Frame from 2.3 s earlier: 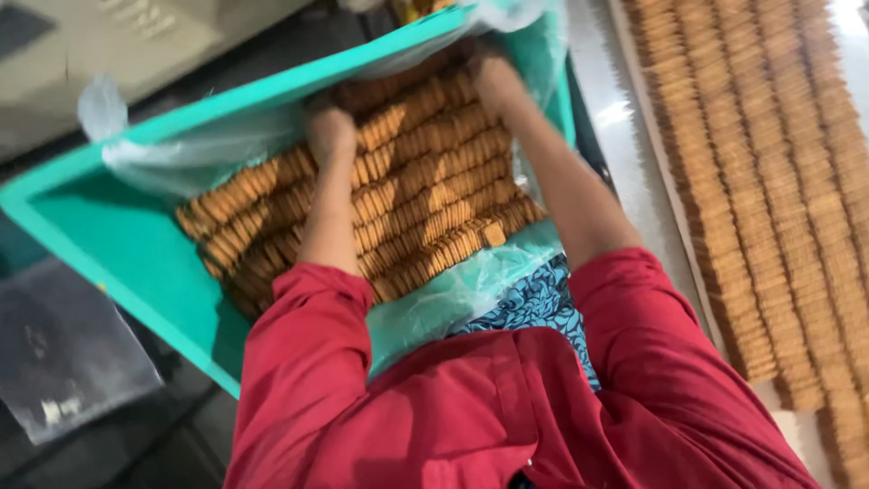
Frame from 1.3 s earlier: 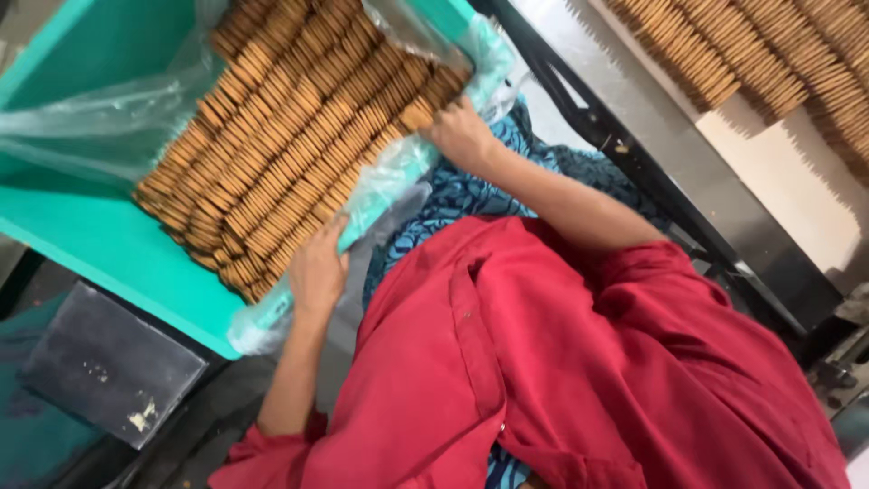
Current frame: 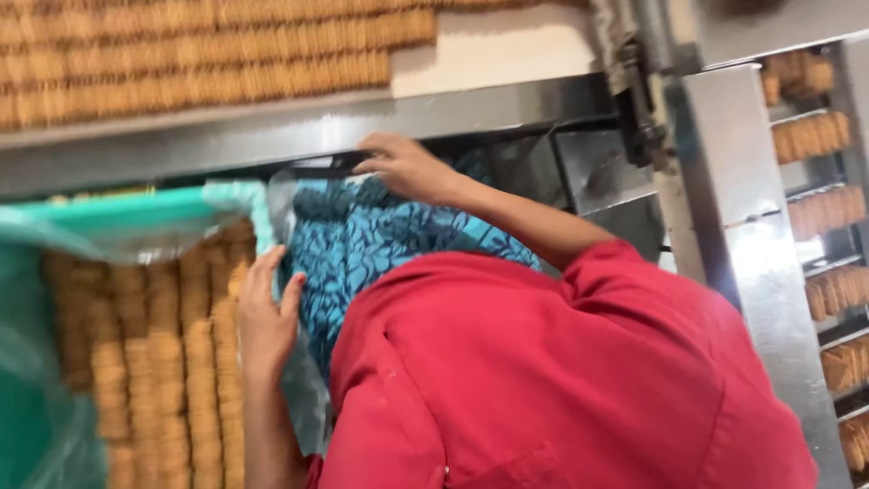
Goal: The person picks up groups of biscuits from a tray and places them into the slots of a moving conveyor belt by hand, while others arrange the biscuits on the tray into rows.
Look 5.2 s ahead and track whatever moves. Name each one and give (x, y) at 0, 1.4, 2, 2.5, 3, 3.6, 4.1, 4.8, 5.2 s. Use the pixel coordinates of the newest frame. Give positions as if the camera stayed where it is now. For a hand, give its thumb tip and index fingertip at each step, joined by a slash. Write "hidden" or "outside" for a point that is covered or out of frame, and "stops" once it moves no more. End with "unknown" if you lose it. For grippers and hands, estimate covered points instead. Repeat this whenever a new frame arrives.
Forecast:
long row of biscuits: hidden (552, 27) (513, 46) (513, 45) (486, 77) (362, 281) outside outside hidden
left hand: (298, 277)/(279, 251) (524, 76)/(521, 26) (476, 103)/(455, 48) (473, 96)/(460, 45) (442, 89)/(448, 91) (340, 316)/(329, 300) outside outside outside
right hand: (387, 182)/(368, 170) (560, 22)/(563, 2) (619, 38)/(625, 23) (581, 62)/(573, 3) (517, 86)/(505, 54) (399, 279)/(369, 255) outside outside (337, 473)/outside

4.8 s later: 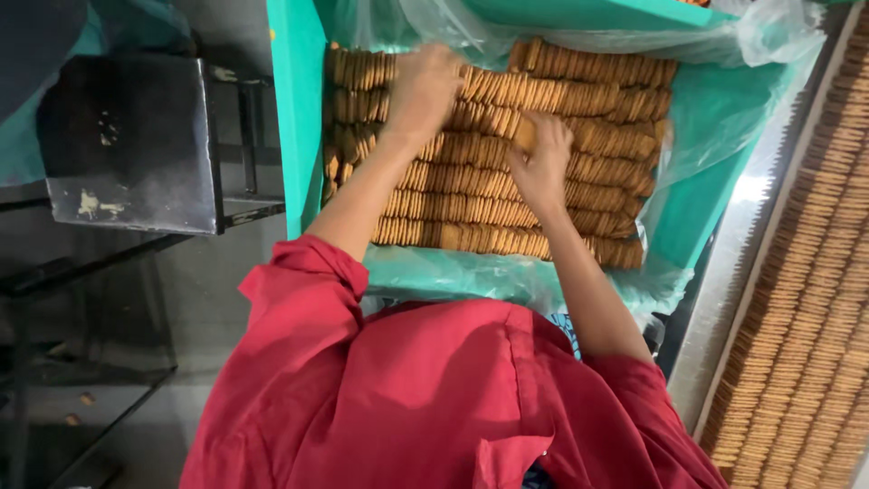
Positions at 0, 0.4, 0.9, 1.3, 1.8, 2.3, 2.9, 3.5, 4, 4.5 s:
left hand: (459, 87)/(456, 60) (539, 97)/(530, 70) (541, 67)/(536, 55) (548, 75)/(542, 68) (635, 91)/(631, 74) (680, 85)/(669, 65) (449, 100)/(447, 87) (422, 62)/(401, 60) (396, 110)/(385, 99) (405, 110)/(402, 95)
right hand: (519, 151)/(525, 115) (542, 250)/(532, 225) (563, 195)/(563, 169) (598, 189)/(619, 154) (658, 285)/(659, 279) (661, 287)/(664, 279) (636, 312)/(635, 303) (624, 330)/(620, 321) (638, 317)/(635, 310) (630, 314)/(627, 309)

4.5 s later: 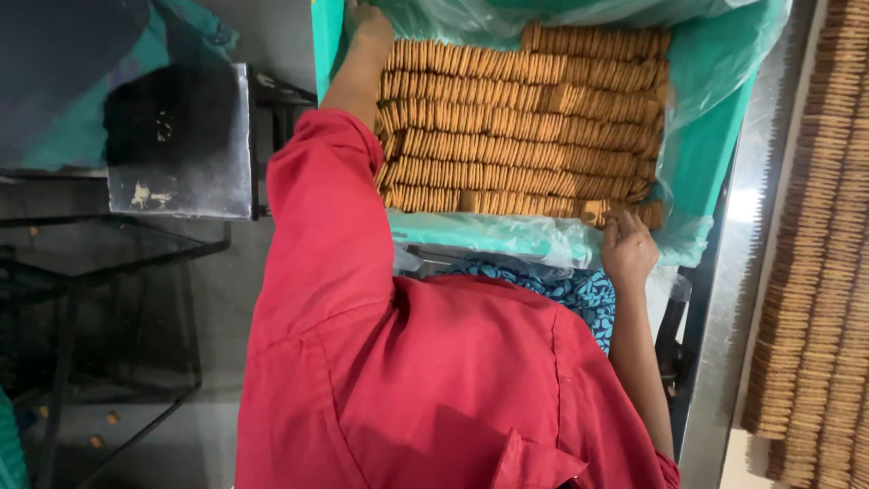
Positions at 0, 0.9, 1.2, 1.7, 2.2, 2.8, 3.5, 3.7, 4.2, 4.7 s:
left hand: (396, 45)/(393, 31) (396, 50)/(396, 37) (412, 57)/(413, 46) (403, 67)/(404, 61) (403, 90)/(402, 91) (488, 193)/(471, 167) (493, 192)/(477, 163) (575, 180)/(569, 164) (658, 150)/(672, 143) (622, 129)/(642, 116)
right hand: (614, 220)/(611, 218) (636, 206)/(635, 196) (631, 208)/(628, 198) (629, 202)/(627, 194) (632, 191)/(629, 184) (607, 178)/(609, 166) (607, 192)/(603, 158) (622, 193)/(630, 149) (708, 157)/(707, 143) (708, 153)/(699, 148)

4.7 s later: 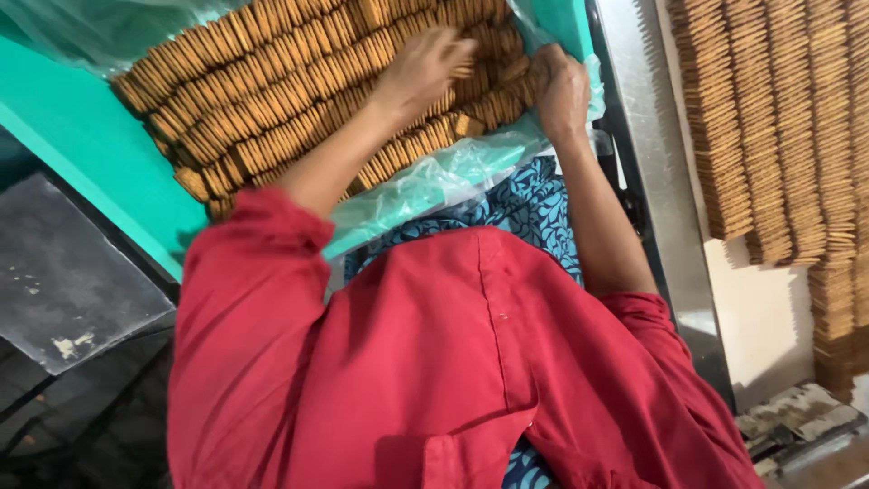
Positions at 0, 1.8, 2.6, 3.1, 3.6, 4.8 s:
small stack of biscuits: hidden hidden (631, 273) (816, 385) (855, 363) (852, 373)
left hand: (454, 61)/(467, 41) (457, 29)/(459, 16) (591, 222)/(611, 209) (644, 297)/(673, 282) (793, 299)/outside (724, 298)/(811, 294)
right hand: (542, 62)/(532, 59) (504, 71)/(507, 72) (602, 258)/(610, 240) (740, 345)/(787, 344) (807, 326)/(821, 335) (773, 321)/(822, 341)

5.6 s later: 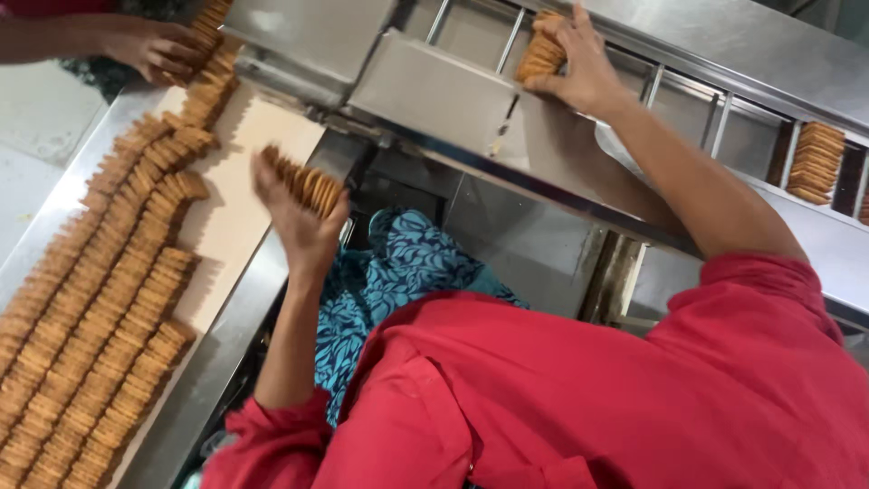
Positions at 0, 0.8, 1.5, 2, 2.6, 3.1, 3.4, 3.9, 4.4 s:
small stack of biscuits: (543, 50) (615, 130) hidden hidden hidden hidden hidden hidden hidden
small stack of biscuits: (304, 182) (549, 106) hidden hidden hidden hidden hidden hidden hidden
small stack of biscuits: hidden hidden (158, 214) (160, 223) (249, 227) (553, 99) (641, 152) (641, 152) hidden
small stack of biscuits: hidden hidden (161, 388) (151, 399) (184, 379) (317, 221) (554, 119) (590, 135) hidden
left hand: (343, 193)/(253, 153) (389, 219)/(385, 178) (248, 337)/(170, 352) (250, 350)/(171, 347) (251, 346)/(182, 342) (347, 224)/(262, 177) (539, 152)/(545, 71) (394, 236)/(378, 200) (190, 367)/(103, 412)
right hand: (522, 88)/(539, 21) (473, 221)/(452, 213) (190, 211)/(185, 173) (190, 206)/(187, 168) (294, 246)/(259, 212) (537, 132)/(544, 61) (656, 60)/(666, 52) (459, 230)/(451, 219) (221, 272)/(189, 242)

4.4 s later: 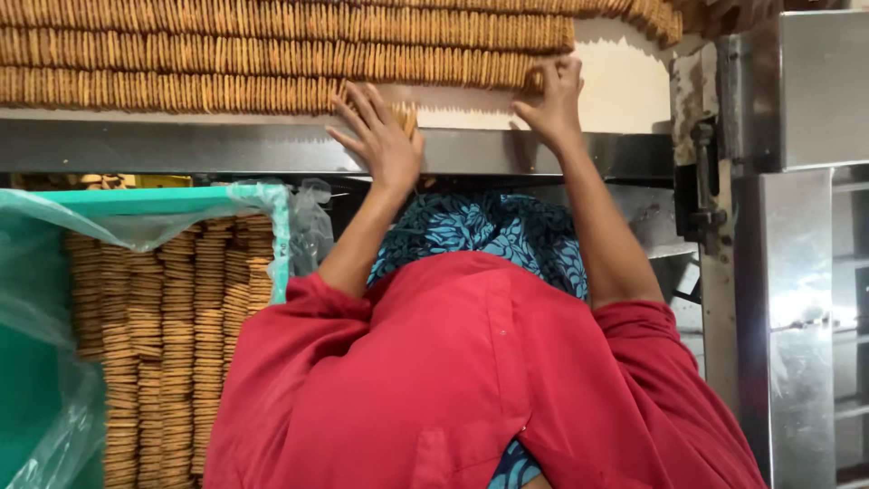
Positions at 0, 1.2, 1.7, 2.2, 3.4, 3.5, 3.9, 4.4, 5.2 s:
small stack of biscuits: (543, 75) outside outside hidden hidden hidden hidden hidden hidden
small stack of biscuits: (388, 117) (837, 221) outside hidden hidden hidden hidden hidden hidden
small stack of biscuits: hidden hidden hidden hidden (837, 243) outside outside outside outside
small stack of biscuits: hidden hidden hidden hidden (523, 169) (591, 174) (846, 239) outside outside
left hand: (421, 127)/(362, 81) (800, 264)/outside (820, 254)/outside (553, 184)/(565, 143) (533, 198)/(532, 145) (599, 213)/(608, 153) (807, 257)/outside (849, 342)/outside outside
right hand: (514, 103)/(535, 61) outside outside (686, 236)/(691, 223) (798, 284)/(853, 254) (852, 318)/outside outside outside outside

